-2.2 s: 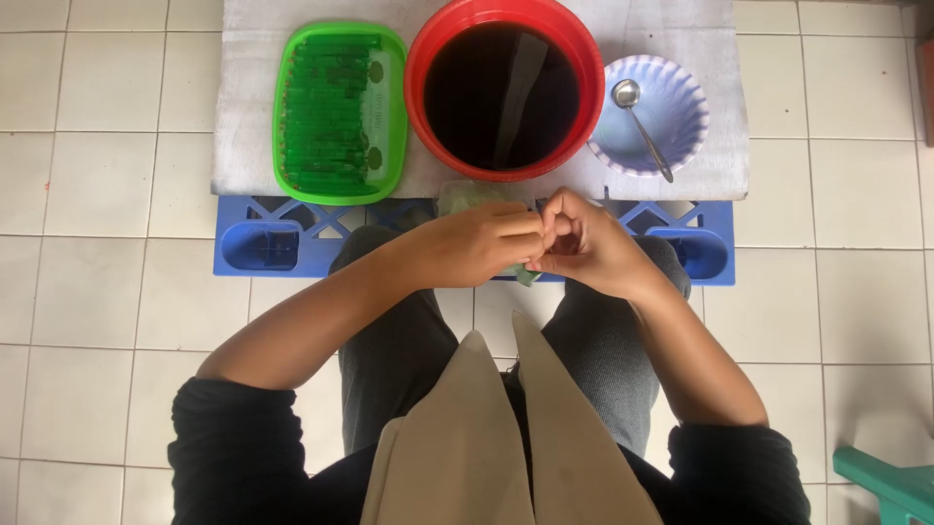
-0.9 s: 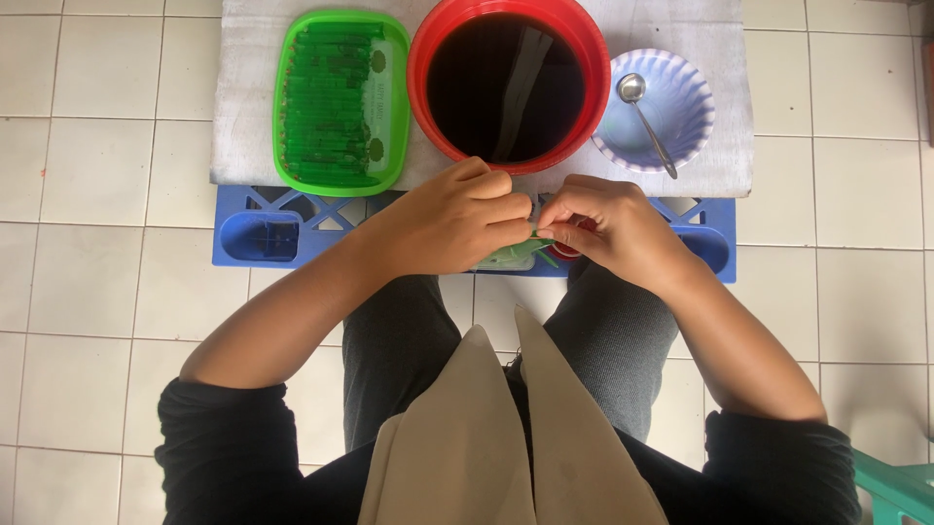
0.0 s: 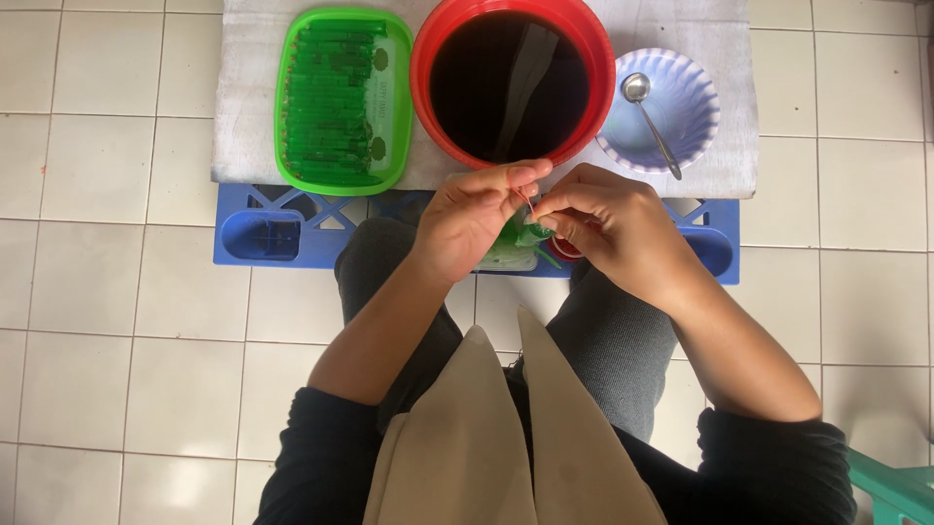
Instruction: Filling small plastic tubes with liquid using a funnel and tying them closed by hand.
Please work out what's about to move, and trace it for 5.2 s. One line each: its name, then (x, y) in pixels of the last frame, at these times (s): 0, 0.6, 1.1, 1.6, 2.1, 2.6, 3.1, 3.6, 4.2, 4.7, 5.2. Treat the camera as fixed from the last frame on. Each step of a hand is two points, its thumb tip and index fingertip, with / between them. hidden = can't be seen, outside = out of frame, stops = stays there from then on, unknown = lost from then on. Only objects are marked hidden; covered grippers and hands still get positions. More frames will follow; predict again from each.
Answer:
green filled plastic tube: (531, 233) (519, 224) (519, 268) (524, 243) (512, 220) (514, 215) (526, 214) (519, 252) (520, 220) (518, 247) (521, 250)
red rubber band: (524, 198) (525, 215) (526, 229) hidden hidden hidden (556, 177) (548, 197) (554, 210) (540, 239) (522, 253)
left hand: (499, 193)/(534, 174) (531, 179)/(545, 179) (540, 251)/(538, 241) (535, 235)/(536, 229) (514, 177)/(523, 176) (510, 171)/(519, 177) (542, 205)/(544, 199) (543, 215)/(536, 201) (547, 231)/(543, 195) (539, 230)/(540, 234) (513, 246)/(485, 248)
right hand: (547, 213)/(535, 212) (534, 201)/(530, 201) (523, 236)/(556, 238) (536, 218)/(518, 213) (550, 188)/(544, 192) (571, 203)/(558, 194) (566, 174)/(587, 120) (555, 193)/(607, 116) (542, 206)/(577, 125) (527, 245)/(540, 173) (528, 253)/(573, 249)

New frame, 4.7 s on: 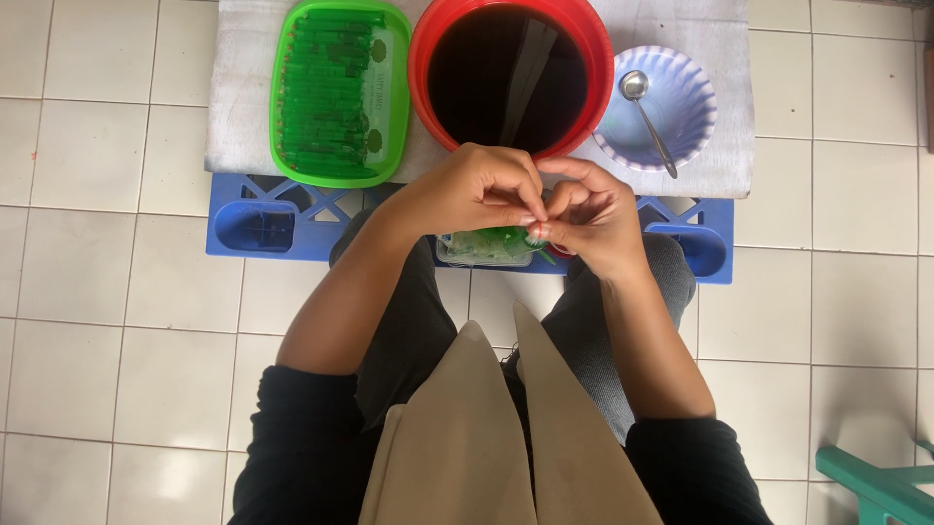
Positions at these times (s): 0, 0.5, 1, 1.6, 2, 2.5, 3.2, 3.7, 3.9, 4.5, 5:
green filled plastic tube: (517, 238) (519, 241) (510, 214) (504, 224) (520, 191) (507, 207) (504, 224) (518, 224) (513, 213) (483, 194) (497, 207)
red rubber band: (539, 230) (521, 244) hidden hidden hidden hidden hidden hidden (544, 188) hidden hidden
left hand: (538, 220)/(539, 224) (512, 236)/(484, 238) (482, 188)/(492, 192) (518, 172)/(525, 151) (513, 173)/(523, 156) (531, 199)/(525, 203) (532, 223)/(519, 224) (534, 197)/(532, 197) (537, 187)/(537, 185) (486, 149)/(487, 158) (495, 154)/(499, 166)
right hand: (525, 237)/(540, 165) (526, 244)/(571, 241) (518, 215)/(559, 226) (504, 199)/(535, 194) (514, 198)/(525, 176) (511, 215)/(530, 159) (526, 204)/(516, 204) (552, 191)/(543, 196) (558, 181)/(553, 183) (595, 169)/(596, 173) (493, 176)/(499, 161)

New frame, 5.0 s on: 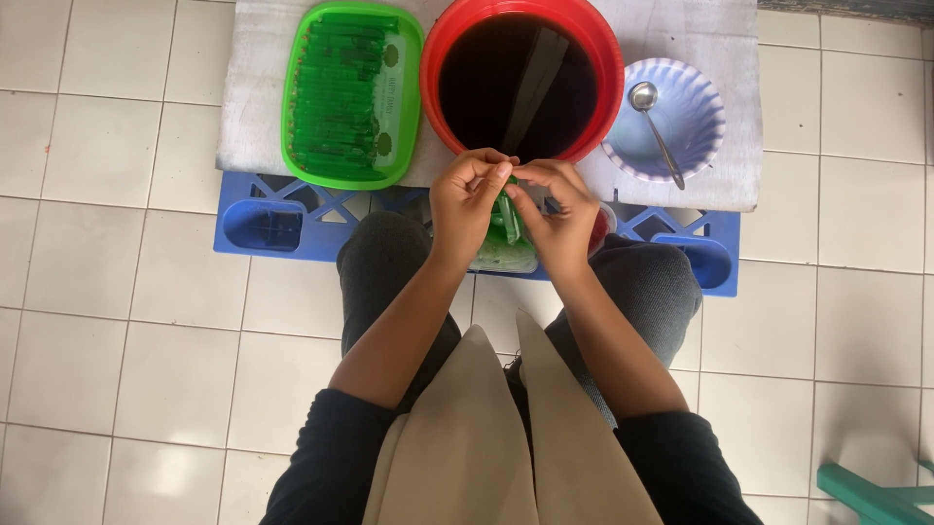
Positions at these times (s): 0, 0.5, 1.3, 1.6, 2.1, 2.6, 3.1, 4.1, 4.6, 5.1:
green filled plastic tube: (508, 214) (507, 221) (508, 213) (509, 215) (511, 212) (527, 202) (528, 236) (533, 205) (436, 168) (423, 135)
left hand: (507, 162)/(511, 174) (515, 163)/(519, 179) (516, 162)/(517, 174) (524, 164)/(524, 177) (513, 166)/(511, 179) (552, 181)/(546, 183) (559, 203)/(543, 179) (558, 211)/(539, 181) (371, 118)/(371, 122) (397, 113)/(370, 112)
right hand: (504, 184)/(512, 170) (510, 178)/(512, 179) (517, 177)/(519, 170) (524, 173)/(523, 175) (540, 228)/(518, 212) (554, 173)/(544, 153) (557, 167)/(539, 164) (549, 179)/(563, 187) (461, 213)/(456, 178) (447, 135)/(443, 134)

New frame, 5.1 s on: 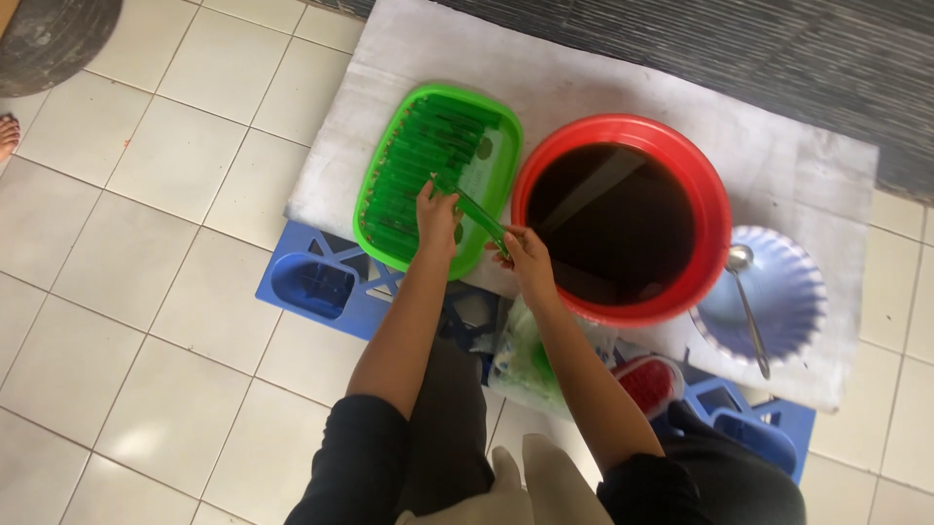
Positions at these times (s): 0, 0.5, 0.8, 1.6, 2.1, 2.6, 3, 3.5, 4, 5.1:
green filled plastic tube: (474, 213) (454, 124) (446, 103) (439, 127) (439, 127) hidden hidden hidden hidden hidden
green funnel: hidden (551, 311) (551, 311) (551, 311) (551, 311) (551, 311) (551, 311) (569, 303) (587, 270) (650, 233)
clear plastic tube: hidden hidden hidden hidden hidden hidden hidden (538, 305) (573, 286) (564, 247)
left hand: (455, 193)/(426, 183) (467, 150)/(453, 123) (467, 128)/(459, 108) (490, 181)/(490, 169) (522, 269)/(518, 256) (513, 314)/(510, 301) (506, 329)/(503, 311) (540, 297)/(534, 295) (578, 270)/(573, 255) (575, 247)/(564, 213)
right hand: (506, 233)/(501, 228) (461, 118)/(467, 112) (466, 113)/(472, 99) (480, 163)/(468, 139) (569, 294)/(556, 286) (574, 354)/(571, 333) (563, 349)/(557, 322) (571, 321)/(571, 315) (597, 271)/(581, 279) (643, 256)/(648, 251)

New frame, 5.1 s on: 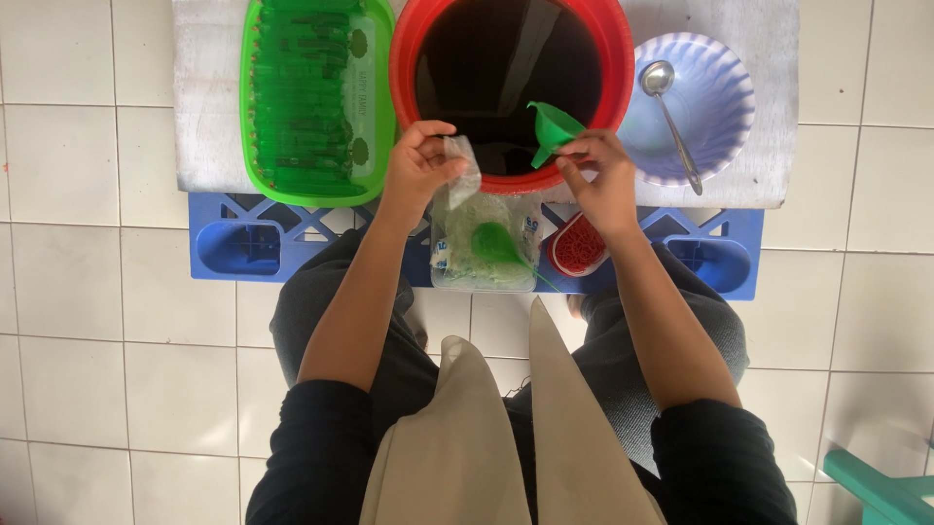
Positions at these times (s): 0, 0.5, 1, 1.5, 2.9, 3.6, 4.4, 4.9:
green funnel: (553, 130) (527, 147) (534, 143) (538, 144) (486, 156) (470, 162) (503, 165) (495, 150)
green plastic ladle: (506, 254) (506, 254) (506, 254) (506, 254) (506, 254) (509, 243) (547, 150) (546, 155)
clear plastic tube: (463, 169) (494, 192) (501, 195) (503, 203) (496, 202) (471, 205) (497, 201) (492, 189)
left hand: (473, 167)/(453, 129) (505, 196)/(500, 166) (503, 192)/(498, 148) (505, 194)/(512, 154) (485, 187)/(482, 174) (473, 186)/(464, 175) (499, 195)/(495, 179) (496, 184)/(491, 166)
right hand: (560, 157)/(563, 150) (550, 167)/(550, 166) (554, 163)/(557, 162) (556, 160)/(559, 158) (564, 179)/(559, 173) (535, 258)/(534, 255) (587, 164)/(572, 157) (580, 169)/(575, 159)

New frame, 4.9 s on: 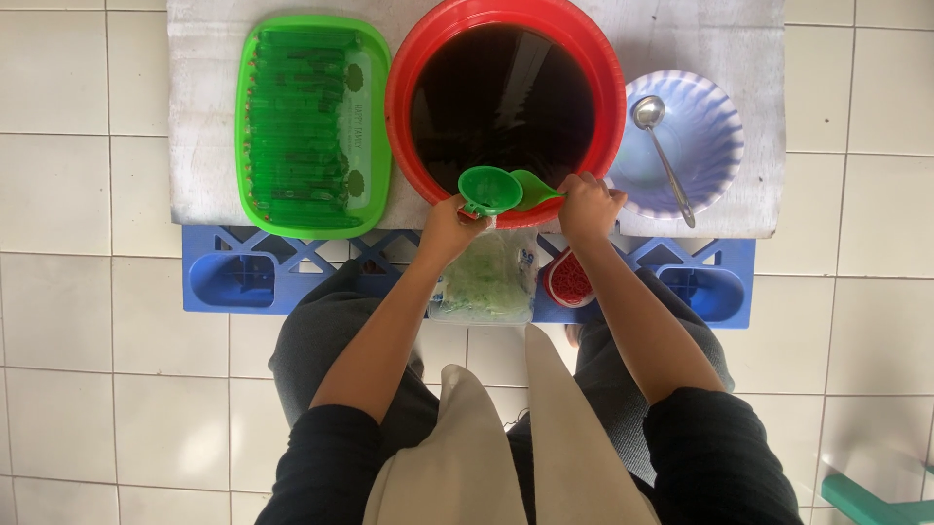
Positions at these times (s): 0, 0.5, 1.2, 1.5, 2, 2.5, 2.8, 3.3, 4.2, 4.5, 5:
green plastic ladle: (539, 191) (524, 186) (520, 162) (511, 170) (540, 178) (527, 179) (528, 153) (523, 164) (541, 185) (537, 183) (538, 142)
left hand: (490, 222)/(484, 203) (489, 217)/(482, 198) (485, 213)/(479, 195) (484, 211)/(478, 197) (482, 211)/(476, 194) (475, 213)/(470, 195) (474, 215)/(468, 199) (475, 216)/(475, 199) (482, 208)/(479, 189) stops
right hand: (573, 202)/(568, 193) (552, 202)/(547, 195) (567, 180)/(559, 173) (563, 180)/(553, 178) (583, 192)/(578, 189) (560, 196)/(559, 188) (567, 175)/(567, 169) (577, 180)/(572, 175) (580, 198)/(573, 192) (577, 197)/(566, 189) (583, 170)/(575, 158)

